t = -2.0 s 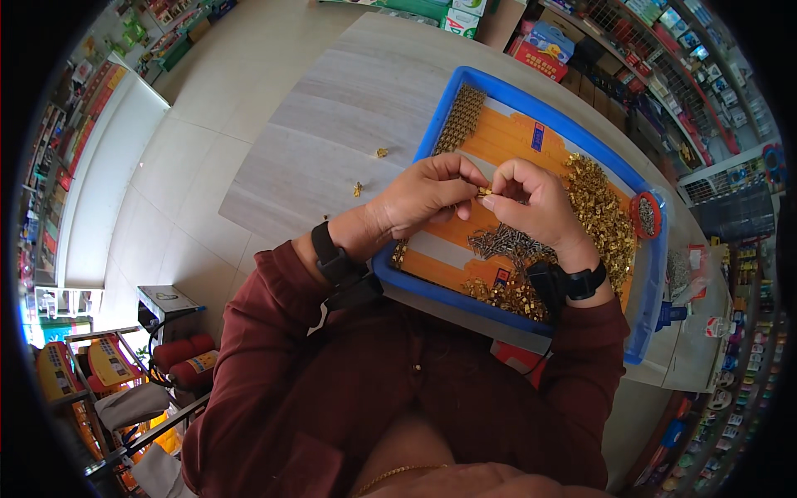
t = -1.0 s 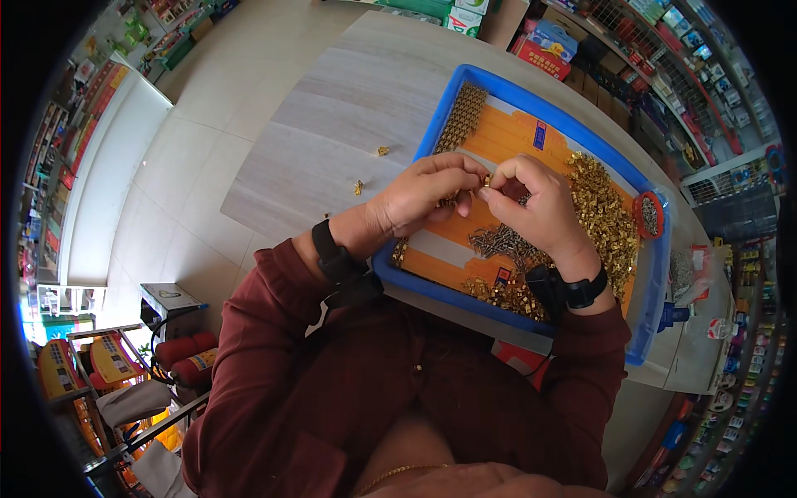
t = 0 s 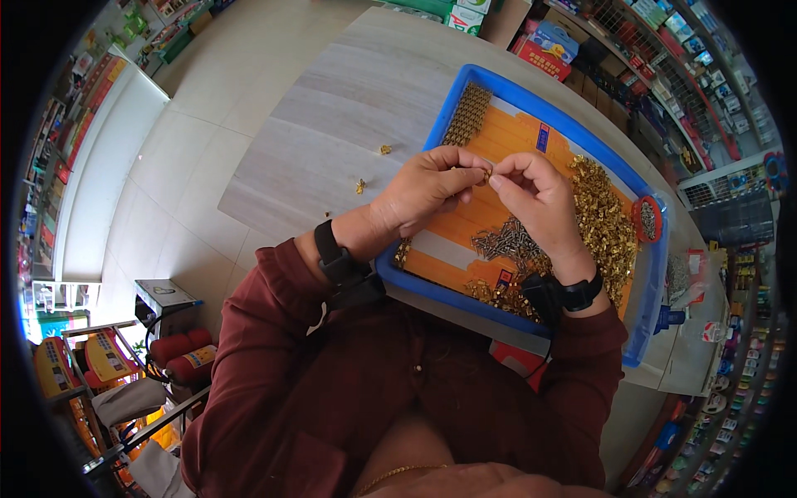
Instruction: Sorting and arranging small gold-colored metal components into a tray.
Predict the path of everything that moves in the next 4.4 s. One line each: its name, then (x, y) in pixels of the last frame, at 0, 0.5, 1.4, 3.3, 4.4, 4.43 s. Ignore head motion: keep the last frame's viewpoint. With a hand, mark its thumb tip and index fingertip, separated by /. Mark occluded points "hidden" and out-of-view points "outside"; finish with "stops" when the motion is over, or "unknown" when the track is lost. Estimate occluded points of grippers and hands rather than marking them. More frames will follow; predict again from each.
small gold metal component: (487, 174) (494, 151) hidden hidden hidden hidden
left hand: (482, 169)/(487, 169) (475, 184)/(486, 170) (497, 192)/(507, 198) (487, 191)/(488, 184) (485, 180)/(488, 177) (485, 178)/(488, 176)
right hand: (499, 181)/(498, 169) (501, 158)/(503, 145) (485, 137)/(490, 138) (505, 236)/(510, 229) (507, 189)/(502, 180) (506, 187)/(502, 179)

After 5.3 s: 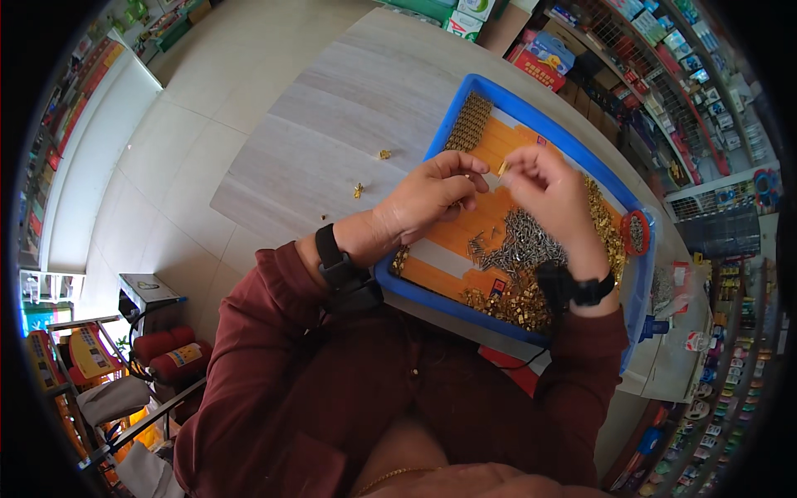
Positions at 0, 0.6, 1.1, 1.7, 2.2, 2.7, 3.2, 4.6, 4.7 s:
small gold metal component: (503, 168) (497, 112) hidden hidden hidden hidden hidden hidden hidden
small gold metal component: hidden hidden hidden hidden hidden (487, 185) (490, 186) (494, 116) (495, 115)
left hand: (479, 185)/(488, 175) (489, 186)/(490, 184) (494, 185)/(491, 185) (491, 190)/(494, 193) (487, 185)/(493, 187) (489, 192)/(489, 181) stops
right hand: (512, 173)/(513, 158) (504, 116)/(509, 109) (505, 112)/(509, 112) (532, 157)/(538, 156) (526, 194)/(537, 190) (521, 199)/(529, 195) (502, 195)/(506, 189) (501, 123)/(504, 115) (501, 119)/(504, 111)

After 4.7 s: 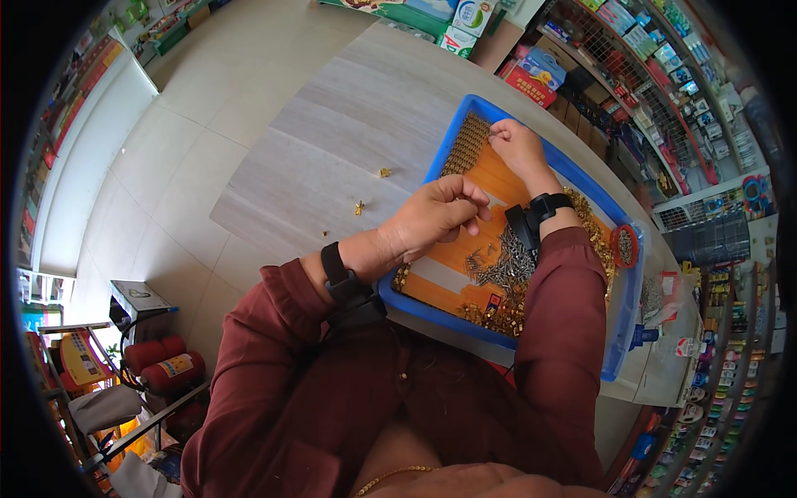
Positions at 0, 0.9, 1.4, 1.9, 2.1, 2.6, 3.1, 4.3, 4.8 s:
right hand: (495, 139)/(498, 130) (508, 169)/(512, 167) (499, 248)/(498, 241) (503, 237)/(505, 232) (511, 215)/(509, 208) (500, 210)/(499, 201) (499, 213)/(498, 199) (497, 154)/(501, 151) (488, 255)/(490, 247)

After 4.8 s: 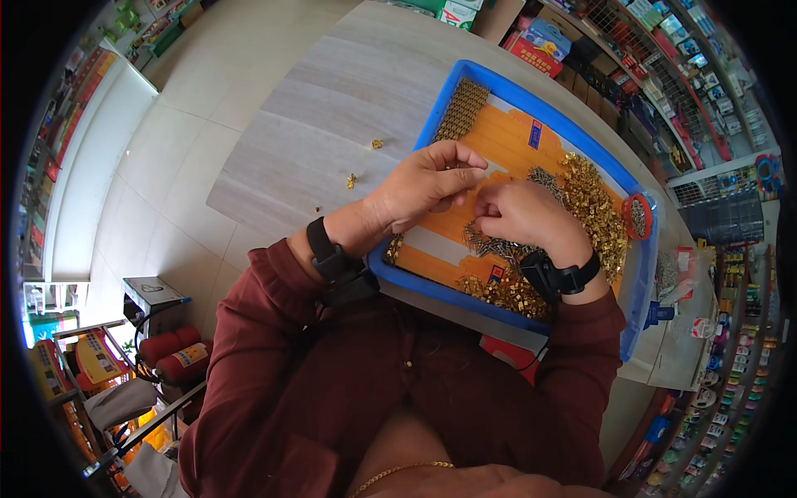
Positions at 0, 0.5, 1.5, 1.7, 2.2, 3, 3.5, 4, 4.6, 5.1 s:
small gold metal component: (477, 172) (477, 167) (481, 176) (499, 139) (484, 109) hidden hidden hidden hidden hidden
small gold metal component: hidden hidden hidden hidden hidden (480, 172) (478, 171) (477, 166) (498, 127) hidden
right hand: (488, 225)/(491, 217) (504, 187)/(507, 181) (492, 182)/(491, 167) (506, 147)/(505, 135) (490, 116)/(494, 110) (495, 215)/(500, 207) (499, 194)/(501, 189) (489, 172)/(490, 163) (501, 138)/(502, 124) (487, 118)/(494, 118)

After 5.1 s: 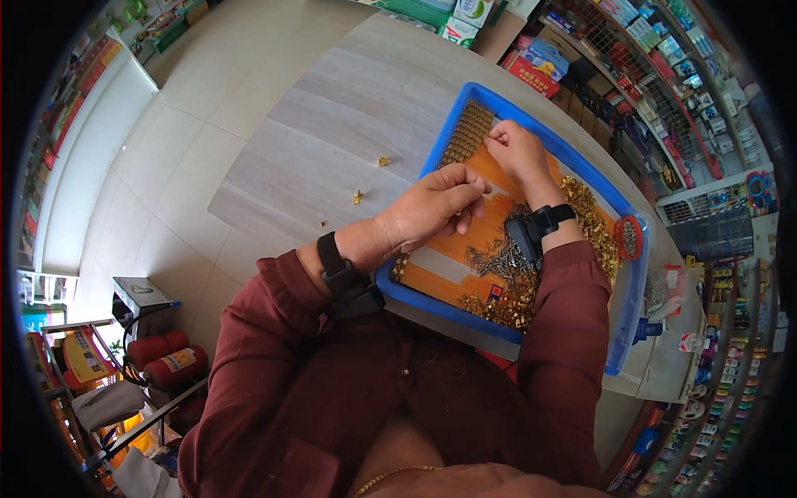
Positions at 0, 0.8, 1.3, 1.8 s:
right hand: (490, 140)/(497, 139) (480, 248)/(484, 242) (481, 255)/(486, 250) (506, 207)/(506, 199)

